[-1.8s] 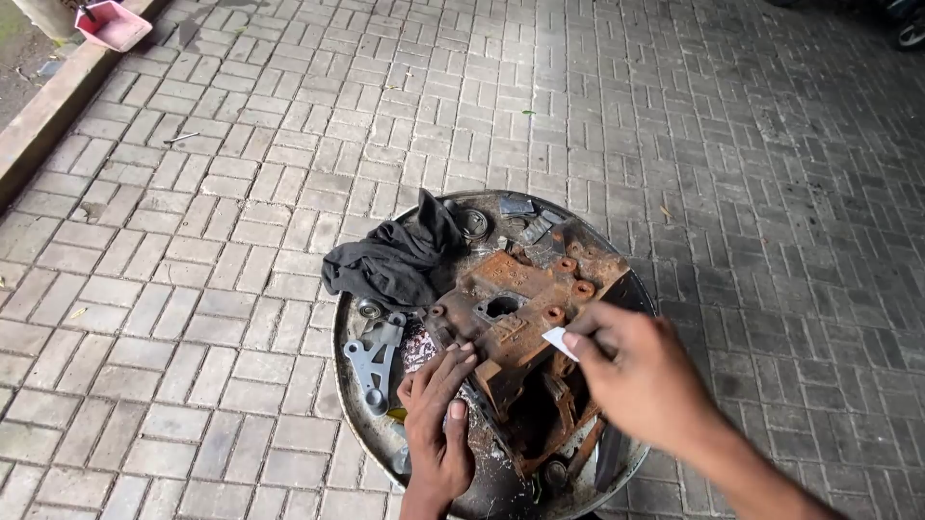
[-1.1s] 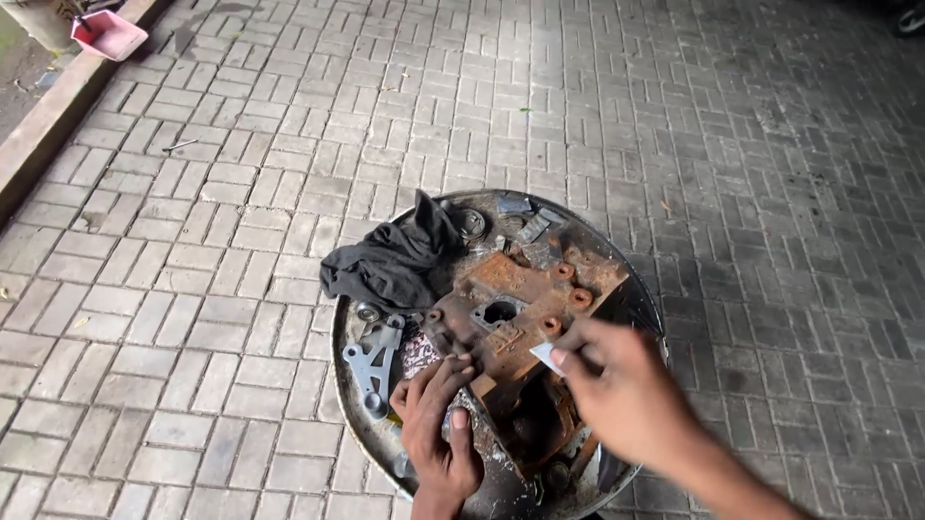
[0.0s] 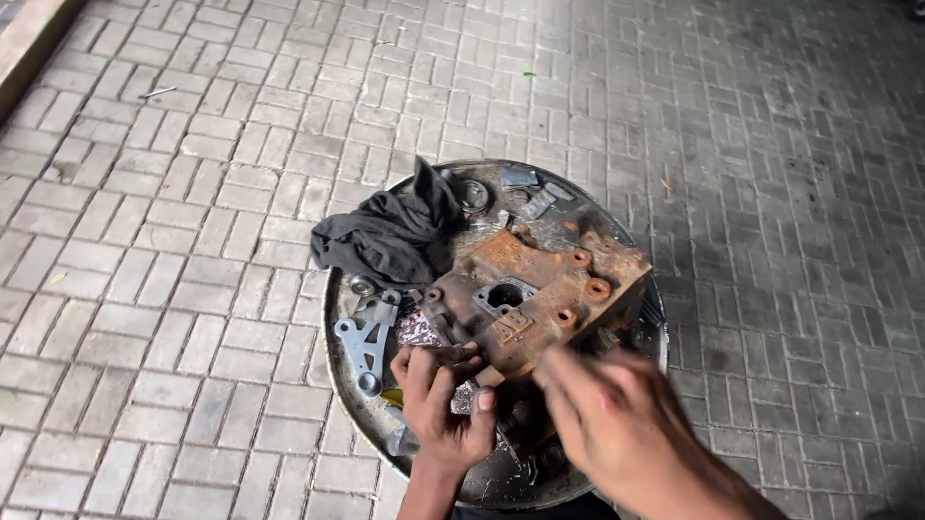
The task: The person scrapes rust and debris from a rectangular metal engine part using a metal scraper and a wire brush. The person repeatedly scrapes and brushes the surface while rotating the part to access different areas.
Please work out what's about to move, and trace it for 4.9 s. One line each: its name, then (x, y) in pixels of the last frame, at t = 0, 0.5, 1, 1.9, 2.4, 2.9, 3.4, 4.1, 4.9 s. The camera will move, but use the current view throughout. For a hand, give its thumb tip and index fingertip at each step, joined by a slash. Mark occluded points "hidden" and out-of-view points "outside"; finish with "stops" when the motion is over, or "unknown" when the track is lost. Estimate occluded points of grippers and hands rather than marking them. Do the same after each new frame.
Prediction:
rusty engine block: (538, 329) (538, 329) (538, 329) (538, 329) (542, 319) (519, 326) (508, 237) (543, 275) (555, 310)
flat metal scraper blade: (557, 336) (559, 334) (562, 332) (651, 355) hidden hidden hidden hidden (664, 388)
left hand: (486, 393)/(474, 366) (482, 388)/(476, 361) (482, 383)/(475, 359) (429, 397)/(448, 386) (547, 445)/(495, 412) (481, 428)/(446, 414) (462, 317)/(425, 328) (478, 346)/(489, 385) (491, 417)/(473, 397)
right hand: (543, 379)/(533, 378) (561, 350)/(541, 348) (573, 355)/(566, 339) (663, 367)/(651, 375) (608, 356)/(616, 341) (597, 375)/(582, 373) (584, 283)/(578, 317) (614, 320)/(620, 363) (684, 398)/(674, 404)

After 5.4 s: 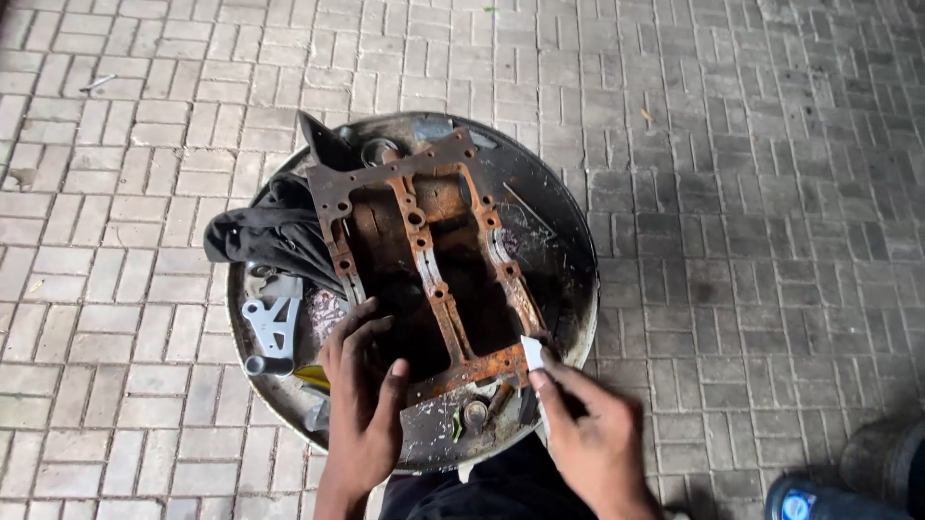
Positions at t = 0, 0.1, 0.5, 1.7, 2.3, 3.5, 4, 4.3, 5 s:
flat metal scraper blade: (536, 370) (549, 368) (547, 376) (529, 366) (530, 377) (496, 397) (536, 385) (511, 381) (477, 382)
left hand: (396, 363)/(394, 325) (402, 365)/(399, 327) (403, 363)/(404, 328) (394, 361)/(396, 325) (391, 359)/(399, 323) (402, 391)/(398, 378) (406, 395)/(398, 366) (402, 390)/(396, 368) (398, 393)/(401, 370)
right hand: (538, 389)/(543, 363) (547, 383)/(556, 354) (545, 393)/(553, 364) (532, 378)/(534, 356) (529, 381)/(534, 363) (494, 402)/(499, 390) (536, 382)/(541, 371) (509, 390)/(514, 378) (477, 402)/(474, 389)

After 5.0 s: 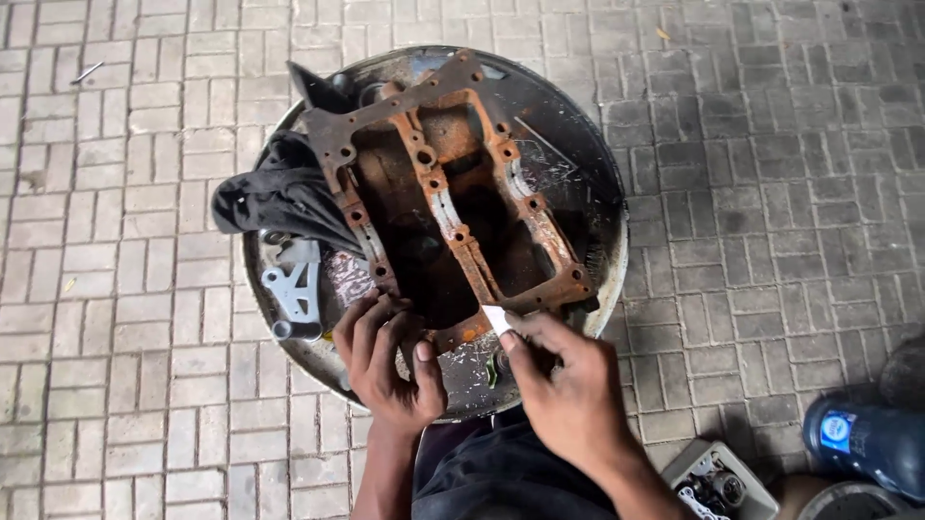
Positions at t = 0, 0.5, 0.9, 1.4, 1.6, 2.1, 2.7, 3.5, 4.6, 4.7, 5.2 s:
flat metal scraper blade: (502, 326) (530, 318) (570, 315) (561, 299) (675, 288) (545, 273) (550, 280) (562, 290) (588, 283) (571, 291) (617, 217)
left hand: (421, 343)/(421, 321) (413, 348)/(419, 323) (416, 350)/(418, 324) (413, 351)/(416, 325) (416, 348)/(419, 325) (513, 320)/(494, 290) (551, 296)/(538, 301) (570, 310)/(568, 310) (595, 303)/(588, 311) (572, 317)/(567, 315) (601, 287)/(595, 286)
right hand: (504, 346)/(500, 334) (527, 330)/(524, 319) (570, 313)/(570, 300) (563, 320)/(567, 293) (675, 282)/(683, 258) (619, 258)/(577, 252) (571, 239)/(549, 264) (571, 255)/(556, 271) (599, 251)/(578, 260) (585, 268)/(568, 263) (611, 250)/(595, 243)

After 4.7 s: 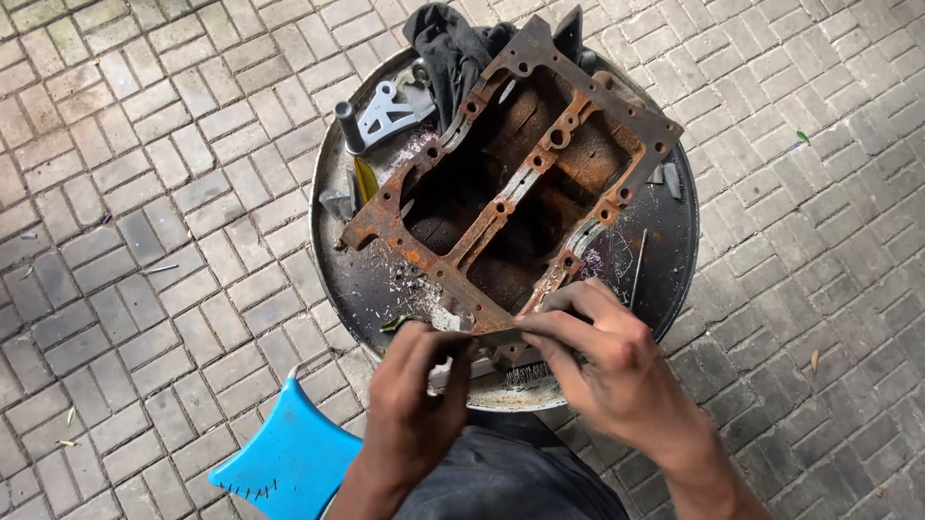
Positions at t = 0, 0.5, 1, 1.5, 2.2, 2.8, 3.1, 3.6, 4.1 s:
flat metal scraper blade: (494, 337) (586, 335) (563, 345) (568, 342) (575, 353) (578, 361) (568, 363) (571, 379) (564, 393)
left hand: (469, 350)/(468, 342) (508, 351)/(507, 346) (442, 326)/(418, 296) (491, 368)/(472, 329) (487, 370)/(469, 338) stops
right hand: (524, 342)/(519, 321) (552, 347)/(550, 330) (532, 351)/(527, 341) (542, 340)/(533, 340) (560, 342)/(542, 344) (551, 357)/(546, 346) (533, 356)/(529, 344) (543, 358)/(532, 354) (583, 367)/(526, 353)

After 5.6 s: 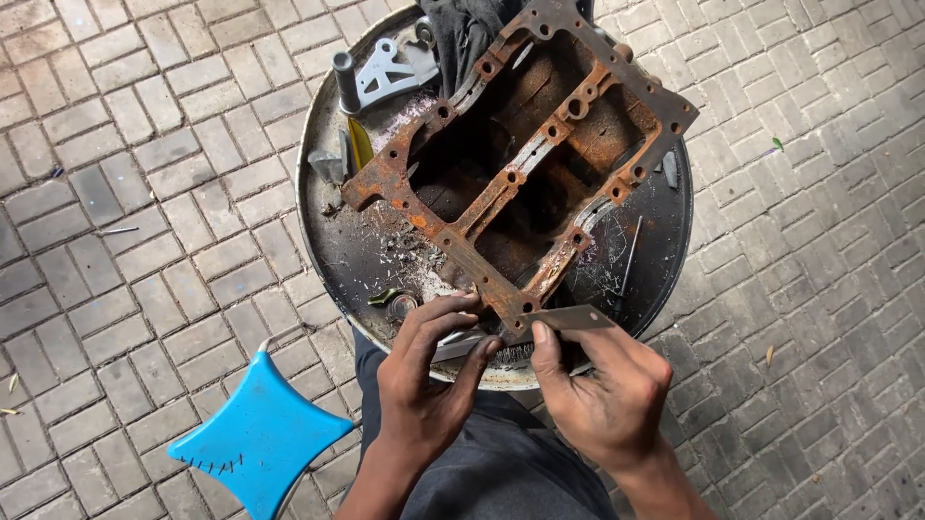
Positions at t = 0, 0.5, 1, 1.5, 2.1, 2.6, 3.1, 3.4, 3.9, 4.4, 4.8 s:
flat metal scraper blade: (568, 321) (570, 326) (540, 300) (579, 274) (543, 301) (542, 291) (548, 292) (515, 321) (526, 310) (583, 284) (633, 301)
left hand: (496, 342)/(477, 320) (493, 343)/(473, 320) (493, 340)/(475, 322) (494, 344)/(474, 321) (485, 335)/(460, 294) (469, 351)/(444, 310) (484, 349)/(453, 306) (477, 333)/(459, 302) (475, 330)/(464, 303) stops
right hand: (540, 329)/(544, 317) (542, 334)/(553, 344) (533, 320)/(525, 320) (571, 314)/(566, 317) (553, 330)/(547, 287) (554, 321)/(545, 283) (560, 328)/(547, 284) (532, 355)/(515, 320) (545, 342)/(529, 300) (589, 317)/(589, 280) (638, 332)/(623, 303)

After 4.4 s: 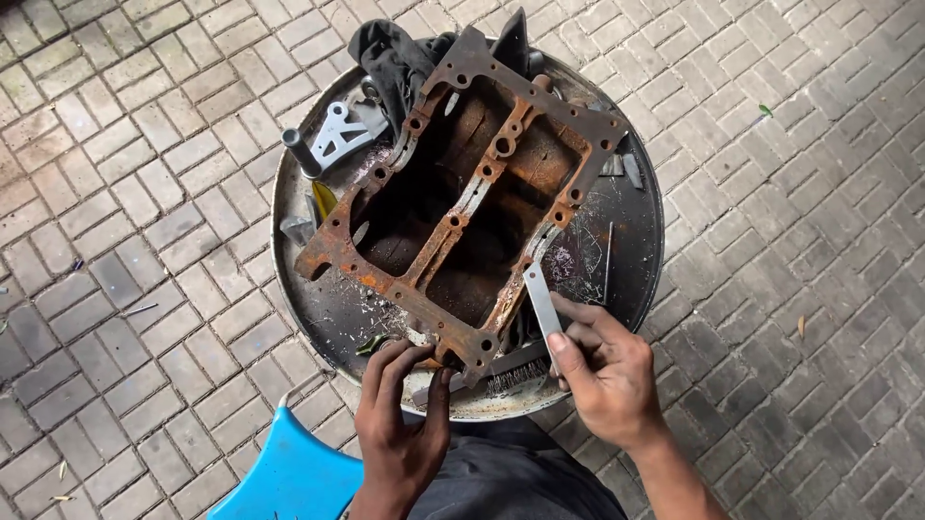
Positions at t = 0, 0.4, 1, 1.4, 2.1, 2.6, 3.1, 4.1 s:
flat metal scraper blade: (545, 311) (579, 327) (552, 298) (536, 308) (523, 325) (515, 338) (527, 321) (536, 299)
right hand: (554, 342)/(551, 305) (589, 357)/(569, 331) (553, 307)/(552, 326) (536, 319)/(560, 351) (524, 342)/(526, 342) (516, 354)/(519, 360) (526, 336)/(530, 349) (537, 312)/(549, 322)

